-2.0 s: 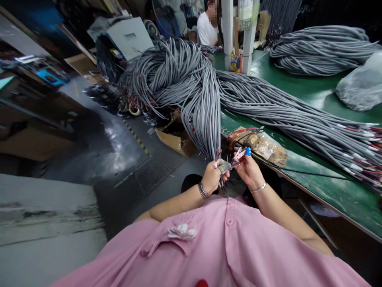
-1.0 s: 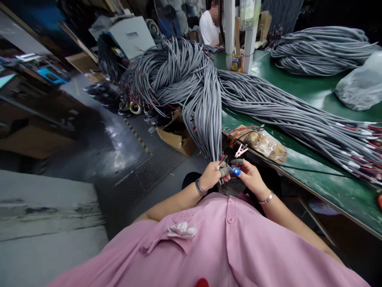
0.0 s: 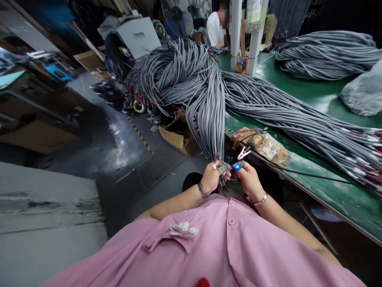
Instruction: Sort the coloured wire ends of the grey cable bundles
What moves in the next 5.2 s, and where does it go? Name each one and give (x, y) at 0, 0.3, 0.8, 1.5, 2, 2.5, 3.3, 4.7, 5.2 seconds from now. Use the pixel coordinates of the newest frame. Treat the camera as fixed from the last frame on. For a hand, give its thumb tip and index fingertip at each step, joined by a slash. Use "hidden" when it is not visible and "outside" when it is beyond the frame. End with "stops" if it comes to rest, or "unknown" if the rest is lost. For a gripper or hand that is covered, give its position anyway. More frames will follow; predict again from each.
grey cable with coloured wire ends: (218, 164) (217, 164) (219, 165) (225, 160) (225, 160) (223, 160) (225, 160) (221, 163) (222, 163)
left hand: (230, 166)/(229, 168) (229, 165)/(228, 169) (231, 167)/(228, 171) (238, 163)/(234, 169) (238, 165)/(233, 171) (236, 164)/(233, 170) (237, 165)/(233, 171) (234, 166)/(230, 170) (235, 162)/(232, 167)
right hand: (235, 166)/(236, 169) (235, 168)/(235, 170) (238, 165)/(235, 167) (250, 147)/(242, 152) (255, 147)/(242, 152) (252, 149)/(243, 153) (254, 147)/(243, 152) (255, 149)/(243, 153) (249, 150)/(243, 152)

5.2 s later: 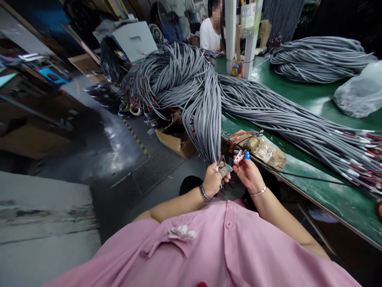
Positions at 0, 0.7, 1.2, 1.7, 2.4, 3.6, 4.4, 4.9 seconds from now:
grey cable with coloured wire ends: (218, 167) (219, 172) (219, 171) (221, 175) (215, 171) (214, 164) (219, 161) (218, 164)
left hand: (231, 166)/(228, 171) (229, 174)/(227, 177) (233, 175)/(229, 179) (233, 180)/(230, 181) (227, 172)/(225, 176) (228, 167)/(225, 171) (233, 168)/(233, 171) (232, 169)/(231, 173)
right hand: (245, 153)/(240, 155) (234, 171)/(233, 172) (234, 174)/(232, 170) (230, 172)/(230, 174) (228, 169)/(229, 172) (245, 155)/(237, 160) (248, 151)/(239, 156) (247, 154)/(239, 157)

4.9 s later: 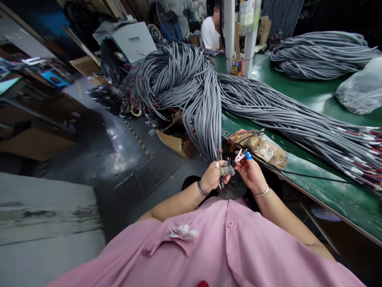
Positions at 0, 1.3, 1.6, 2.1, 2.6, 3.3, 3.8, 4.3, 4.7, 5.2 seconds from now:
grey cable with coloured wire ends: (218, 163) (218, 164) (220, 164) (218, 166) (219, 166) (206, 167) (194, 176) hidden hidden hidden
grey cable with coloured wire ends: hidden hidden hidden hidden hidden hidden hidden (219, 178) (229, 180) (230, 179)
left hand: (232, 169)/(232, 173) (233, 165)/(231, 170) (234, 165)/(232, 170) (232, 167)/(229, 172) (234, 165)/(230, 169) (220, 166)/(223, 170) (208, 174)/(213, 175) (218, 179)/(223, 169) (230, 186)/(232, 181) (235, 186)/(233, 184)
right hand: (248, 153)/(240, 156) (248, 153)/(239, 158) (248, 151)/(241, 155) (248, 153)/(240, 156) (246, 151)/(240, 154) (248, 162)/(241, 164) (211, 186)/(214, 183) (225, 188)/(224, 181) (232, 178)/(233, 176) (233, 181)/(234, 174)

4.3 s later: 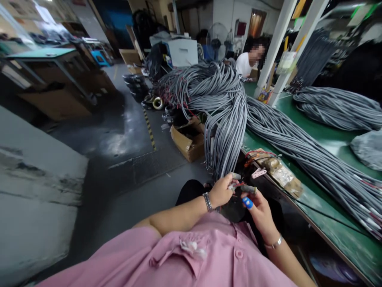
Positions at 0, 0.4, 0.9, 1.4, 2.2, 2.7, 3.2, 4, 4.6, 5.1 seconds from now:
grey cable with coloured wire ends: (236, 187) (247, 193) (248, 192) (247, 188) (245, 188) (246, 187) (245, 185) (245, 183) (249, 186) (251, 183)
left hand: (233, 189)/(241, 180) (247, 199)/(249, 194) (253, 200)/(249, 198) (250, 191)/(246, 193) (248, 190)/(244, 195) (248, 191)/(243, 193) (245, 187)/(241, 191) (244, 184)/(241, 188) (249, 184)/(245, 187) (251, 181)/(249, 184)
right hand: (244, 199)/(243, 192) (252, 191)/(251, 190) (252, 194)/(253, 189) (252, 189)/(255, 184) (248, 187)/(247, 188) (249, 187)/(248, 188) (249, 186)/(249, 189) (247, 190)/(247, 193) (270, 174)/(257, 176) (268, 170)/(260, 173)

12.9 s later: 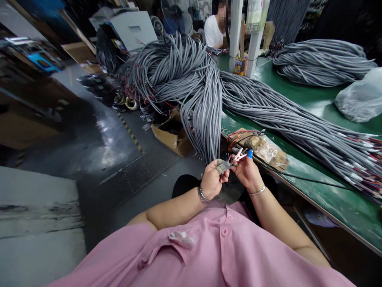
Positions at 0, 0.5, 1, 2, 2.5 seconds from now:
grey cable with coloured wire ends: (230, 163) (230, 164) (229, 172) (228, 176) (226, 174)
left hand: (228, 165)/(226, 166) (228, 165)/(226, 168) (229, 173)/(225, 176) (231, 176)/(228, 181) (228, 173)/(227, 178)
right hand: (248, 151)/(239, 156) (251, 149)/(239, 155) (235, 169)/(233, 170) (236, 172)/(237, 173) (233, 171)/(232, 173)

